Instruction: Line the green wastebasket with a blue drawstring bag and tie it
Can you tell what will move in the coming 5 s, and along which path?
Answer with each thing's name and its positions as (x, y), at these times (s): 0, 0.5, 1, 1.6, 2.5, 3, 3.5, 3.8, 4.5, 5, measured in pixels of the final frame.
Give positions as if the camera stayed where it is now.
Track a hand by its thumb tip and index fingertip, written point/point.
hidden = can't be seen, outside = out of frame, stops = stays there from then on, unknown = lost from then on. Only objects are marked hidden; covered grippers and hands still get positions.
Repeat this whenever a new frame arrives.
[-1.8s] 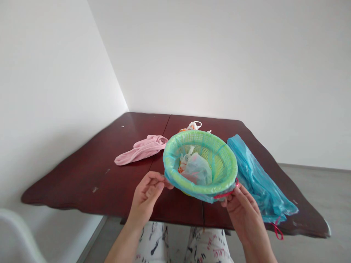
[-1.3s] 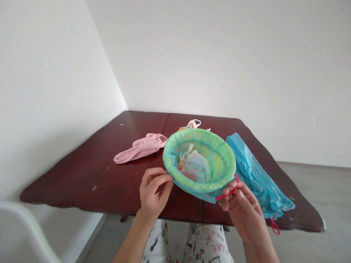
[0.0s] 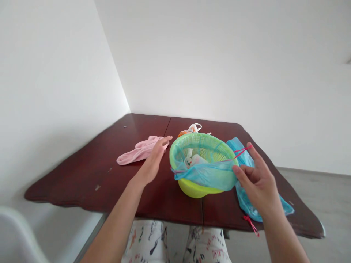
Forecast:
filled blue drawstring bag: (204, 168) (206, 166) (202, 164) (200, 159) (203, 153) (203, 149) (206, 153) (203, 158) (231, 180) (218, 182)
left hand: (163, 145)/(172, 140) (183, 152)/(180, 152) (182, 143)/(178, 146) (184, 126)/(181, 123) (172, 113)/(169, 103) (183, 88)/(182, 100) (170, 91)/(172, 121) (176, 101)/(187, 104) (258, 220)/(239, 140) (245, 150)/(216, 171)
right hand: (233, 165)/(247, 144) (219, 146)/(227, 126) (210, 154)/(213, 128) (214, 147)/(219, 123) (249, 121)/(245, 134) (236, 114)/(231, 122) (274, 139)/(272, 131) (253, 141)/(255, 117) (254, 176)/(261, 177) (231, 155)/(235, 166)

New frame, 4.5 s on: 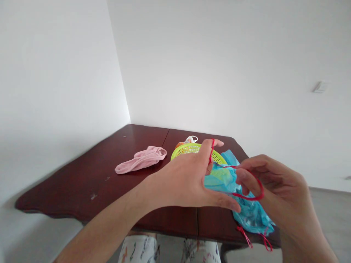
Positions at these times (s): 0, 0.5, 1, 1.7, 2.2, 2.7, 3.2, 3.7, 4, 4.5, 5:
green plastic wastebasket: (195, 157) (195, 157) (195, 157) (195, 157) (195, 157) (195, 157) (195, 157) (199, 179) (199, 173) (201, 175) (201, 175)
filled blue drawstring bag: (218, 178) (212, 182) (208, 183) (212, 172) (203, 159) (202, 168) (199, 167) (204, 145) (208, 118) (204, 129) (207, 135)
left hand: (236, 206)/(224, 148) (226, 153)/(207, 172) (222, 159)/(212, 182) (214, 168)/(213, 173) (225, 199)/(239, 193) (188, 166)/(190, 168) (194, 170)/(193, 171) (191, 192)/(186, 174) (179, 186)/(177, 170) (161, 172)/(164, 175) (164, 172)/(166, 179)
right hand: (233, 173)/(238, 174) (218, 158)/(221, 168) (218, 155)/(223, 172) (223, 168)/(220, 154) (215, 155)/(210, 165) (228, 146)/(223, 154) (200, 176)/(201, 166) (217, 129)/(218, 121) (215, 118)/(220, 98) (211, 128)/(212, 116) (202, 140)/(200, 130)

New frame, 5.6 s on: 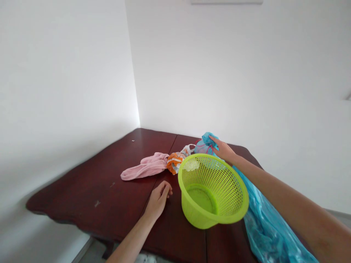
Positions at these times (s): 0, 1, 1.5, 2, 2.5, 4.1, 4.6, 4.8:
filled blue drawstring bag: (206, 146) (212, 150) stops
pink cloth: (146, 166) (148, 167) (170, 148) (240, 171) (193, 184) (202, 206) (205, 189) (206, 181)
left hand: (171, 184)/(171, 192) (147, 173)/(146, 167) (157, 164)/(151, 149) (224, 215)/(217, 166) (211, 221)/(187, 173) (208, 230)/(185, 191) (209, 225)/(184, 192) (208, 222)/(184, 189)
right hand: (212, 148)/(208, 136) (283, 233)/(281, 224) (289, 221)/(281, 180) (237, 160)/(224, 157) (187, 182)/(179, 186) (181, 194)/(185, 195) unknown

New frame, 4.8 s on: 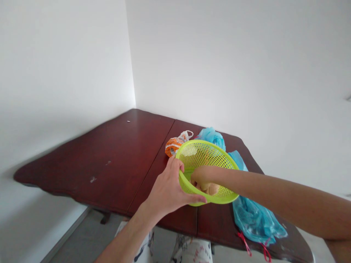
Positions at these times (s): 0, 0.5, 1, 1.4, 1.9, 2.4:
empty blue drawstring bag: (254, 209) (254, 209) (254, 209) (254, 209) (264, 201) (261, 243)
pink cloth: (208, 165) (214, 149) (192, 127) (139, 147) (133, 153) (133, 153)
left hand: (206, 201)/(183, 171) (203, 197)/(190, 147) (184, 141)/(185, 122) (135, 152)/(136, 146) unknown

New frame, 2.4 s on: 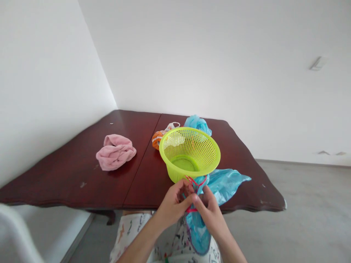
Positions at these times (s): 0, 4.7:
empty blue drawstring bag: (215, 194) (156, 144)
left hand: (198, 195)/(192, 195) (134, 129)/(136, 134)
right hand: (192, 192)/(193, 191) (194, 150)/(193, 149)

